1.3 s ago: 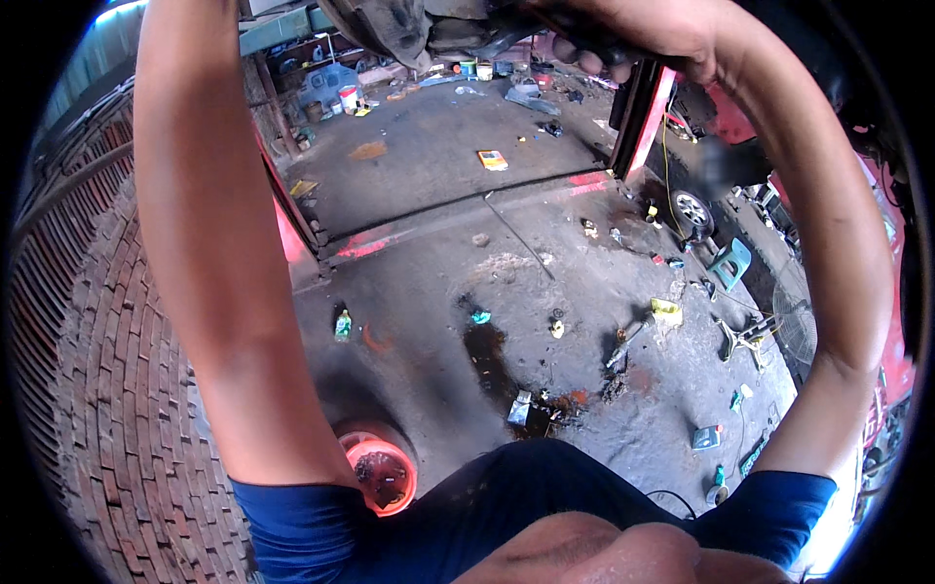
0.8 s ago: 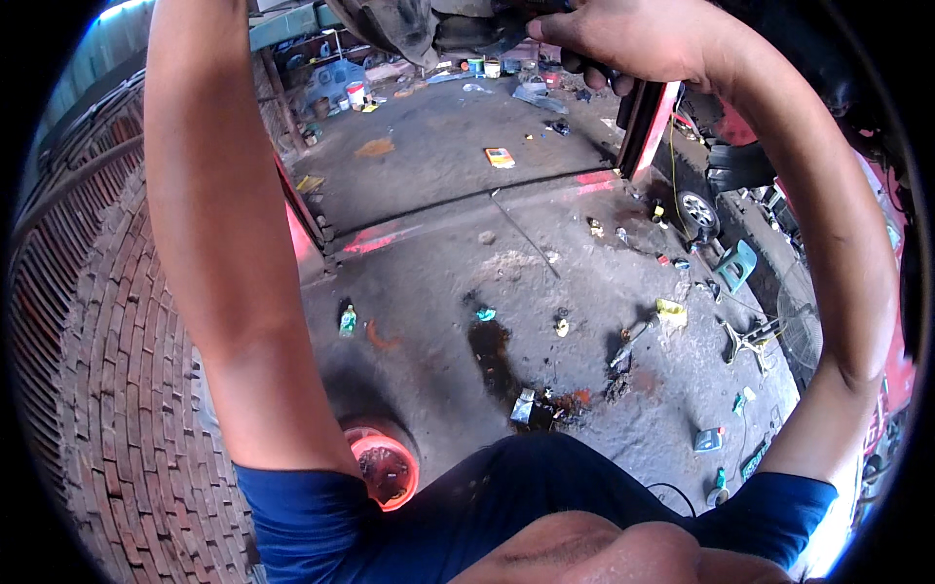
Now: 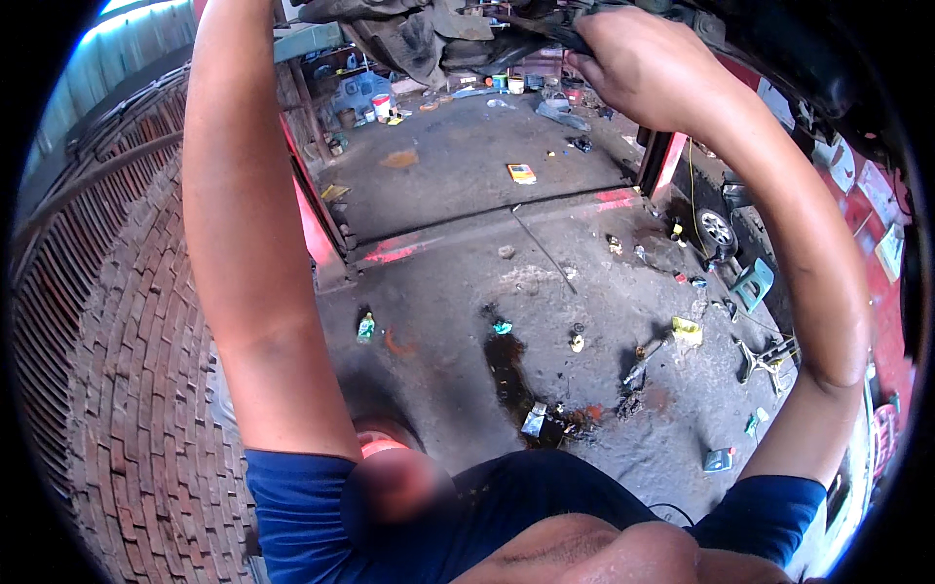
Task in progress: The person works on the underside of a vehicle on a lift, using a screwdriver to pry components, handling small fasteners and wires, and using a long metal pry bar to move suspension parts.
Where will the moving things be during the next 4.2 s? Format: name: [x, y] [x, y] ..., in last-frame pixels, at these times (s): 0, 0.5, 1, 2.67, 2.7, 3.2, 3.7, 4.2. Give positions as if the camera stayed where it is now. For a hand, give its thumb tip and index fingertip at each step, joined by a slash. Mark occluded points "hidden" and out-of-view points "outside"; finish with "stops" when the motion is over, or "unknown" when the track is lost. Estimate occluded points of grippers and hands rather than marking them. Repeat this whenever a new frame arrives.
screwdriver with dark green handle: [570, 36] [622, 383] [621, 501] [614, 479] [614, 475] [593, 451] hidden hidden
small metal socket: hidden hidden hidden hidden hidden [367, 217] [752, 256] hidden
right hand: [586, 63]/[609, 55] [618, 396]/[629, 395] [616, 508]/[627, 516] [610, 489]/[613, 495] [609, 485]/[613, 490] [588, 460]/[597, 464] [597, 440]/[603, 439] [598, 421]/[602, 417]

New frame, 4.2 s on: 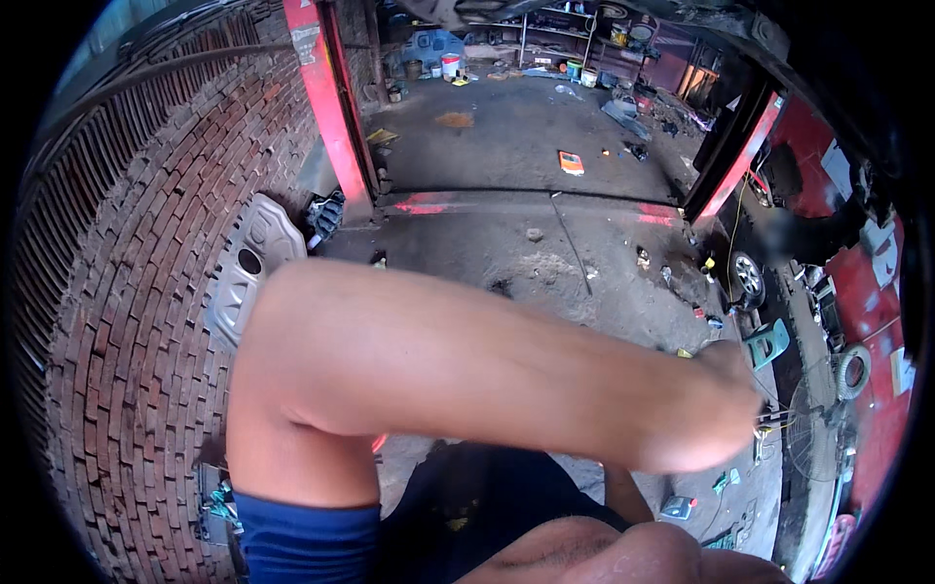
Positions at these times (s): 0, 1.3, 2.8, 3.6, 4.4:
screwdriver with dark green handle: hidden [462, 386] [267, 541] hidden hidden
small metal socket: hidden [423, 418] [327, 457] [334, 448] [274, 552]
long silver ratchet wrench: hidden [265, 522] [265, 522] [256, 523] [266, 565]
left hand: [581, 425]/[584, 403] [435, 408]/[436, 410] [273, 530]/[275, 542] [284, 513]/[280, 515] outside/[270, 581]
right hand: [570, 427]/[576, 424] [472, 403]/[479, 398] [330, 467]/[328, 456] [334, 462]/[334, 446] [254, 544]/[276, 545]

